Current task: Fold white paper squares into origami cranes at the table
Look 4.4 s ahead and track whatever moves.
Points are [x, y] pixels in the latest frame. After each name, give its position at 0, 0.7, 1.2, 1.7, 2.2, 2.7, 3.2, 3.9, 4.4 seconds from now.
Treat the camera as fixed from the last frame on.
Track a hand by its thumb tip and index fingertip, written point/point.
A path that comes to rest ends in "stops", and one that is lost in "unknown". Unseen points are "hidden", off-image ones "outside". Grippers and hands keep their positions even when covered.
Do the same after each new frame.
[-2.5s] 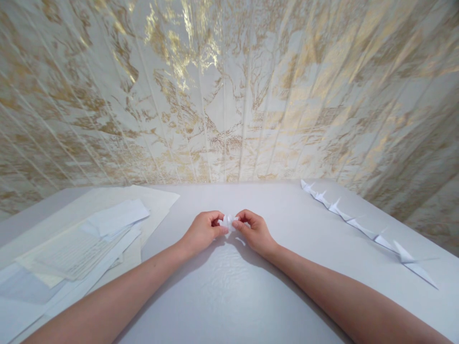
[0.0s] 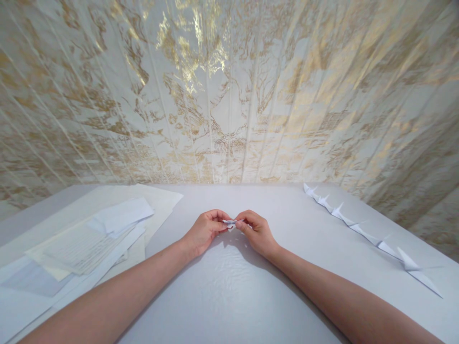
white origami crane: [230, 224] [231, 231] [232, 236] stops
left hand: [233, 226]/[230, 221] [234, 230]/[232, 222] [226, 235]/[230, 226] [227, 236]/[232, 232] [228, 236]/[232, 234] [230, 237]/[231, 236] [229, 237]/[231, 237] [228, 234]/[229, 234] [228, 233]/[228, 234]
right hand: [236, 222]/[234, 225] [237, 221]/[237, 228] [237, 225]/[239, 231] [237, 225]/[236, 227] [230, 239]/[231, 236] [233, 238]/[232, 236] [234, 238]/[232, 229] [234, 237]/[236, 234] [237, 234]/[236, 236]

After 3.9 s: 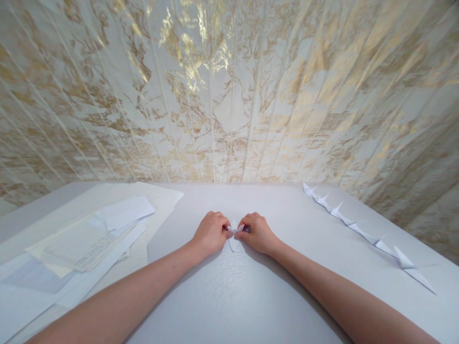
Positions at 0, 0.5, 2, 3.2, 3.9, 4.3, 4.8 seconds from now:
left hand: [229, 232]/[230, 232] [229, 231]/[230, 233] [225, 233]/[225, 235] [233, 244]/[230, 229] [234, 249]/[234, 226] [234, 250]/[233, 223] [221, 247]/[224, 215]
right hand: [235, 235]/[237, 232] [238, 232]/[237, 234] [241, 231]/[240, 235] [230, 251]/[229, 222] [230, 256]/[230, 222] [231, 258]/[231, 220] [238, 241]/[235, 220]

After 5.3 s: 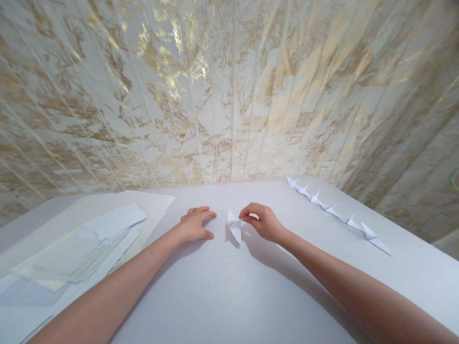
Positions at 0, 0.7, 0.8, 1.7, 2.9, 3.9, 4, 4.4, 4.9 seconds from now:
white origami crane: [234, 226] [411, 261] [418, 263] [405, 263] stops
right hand: [245, 217]/[240, 221] [424, 254]/[419, 257] [433, 256]/[429, 258] [433, 243]/[421, 241] [221, 250]/[221, 254] stops

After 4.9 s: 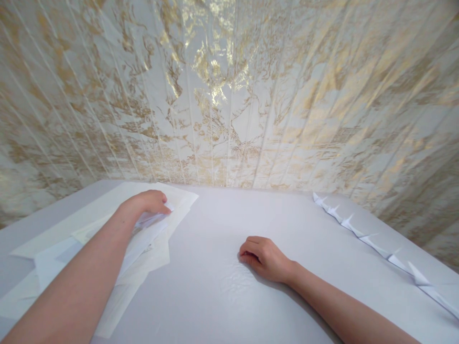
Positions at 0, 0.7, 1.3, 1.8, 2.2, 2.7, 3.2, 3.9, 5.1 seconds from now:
small stack of white paper squares: [157, 215] [157, 212] [197, 187] [240, 226] [240, 225] [240, 225] [238, 223] [206, 205] [201, 211]
single white paper square: hidden hidden hidden hidden hidden hidden [246, 227] [248, 230] [247, 263]
left hand: [168, 211]/[166, 207] [164, 212]/[164, 209] [191, 180]/[194, 178] [237, 216]/[235, 213] [236, 215]/[234, 214] [235, 215]/[234, 212] [235, 214]/[234, 213] [202, 196]/[200, 194] [235, 271]/[238, 281]
right hand: [243, 256]/[241, 261] [243, 257]/[241, 260] [244, 255]/[240, 256] [253, 234]/[259, 207] [253, 235]/[259, 207] [251, 238]/[261, 208] [255, 234]/[252, 218] [263, 222]/[268, 231] [265, 269]/[261, 278]

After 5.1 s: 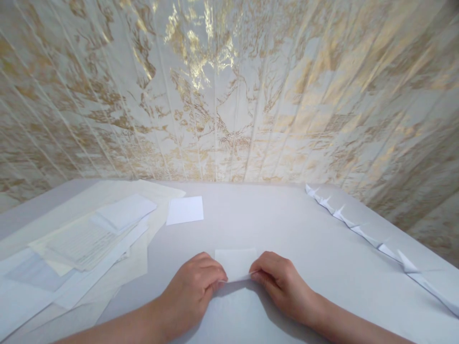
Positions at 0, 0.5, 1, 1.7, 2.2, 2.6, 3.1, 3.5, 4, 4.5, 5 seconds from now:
left hand: [221, 275]/[226, 285] [222, 267]/[224, 254] outside/[244, 278] outside/[242, 272] outside/[241, 268] unknown
right hand: [255, 269]/[250, 279] [249, 260]/[251, 265] [250, 258]/[250, 265] [250, 257]/[250, 262] [250, 255]/[250, 261] [252, 254]/[250, 246] [249, 321]/[243, 280] [264, 305]/[260, 286] [256, 261]/[247, 247] [252, 258]/[246, 246] [251, 271]/[247, 260]

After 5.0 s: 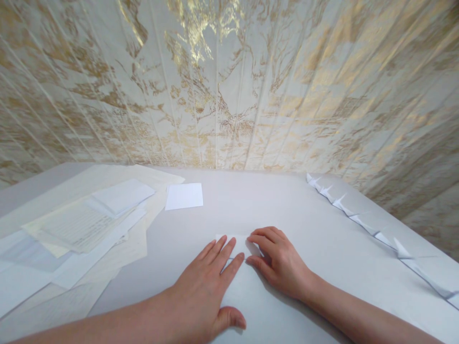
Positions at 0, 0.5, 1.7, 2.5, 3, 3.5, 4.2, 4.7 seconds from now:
left hand: [249, 325]/[244, 257] [238, 277]/[242, 256] [227, 254]/[229, 244] [228, 253]/[227, 246] [229, 244]/[225, 238] stops
right hand: [250, 256]/[247, 245] [247, 251]/[247, 235] [252, 252]/[251, 251] [253, 249]/[257, 256] [255, 245]/[261, 249] [257, 242]/[260, 235] [262, 241]/[263, 245] [261, 239]/[265, 248]

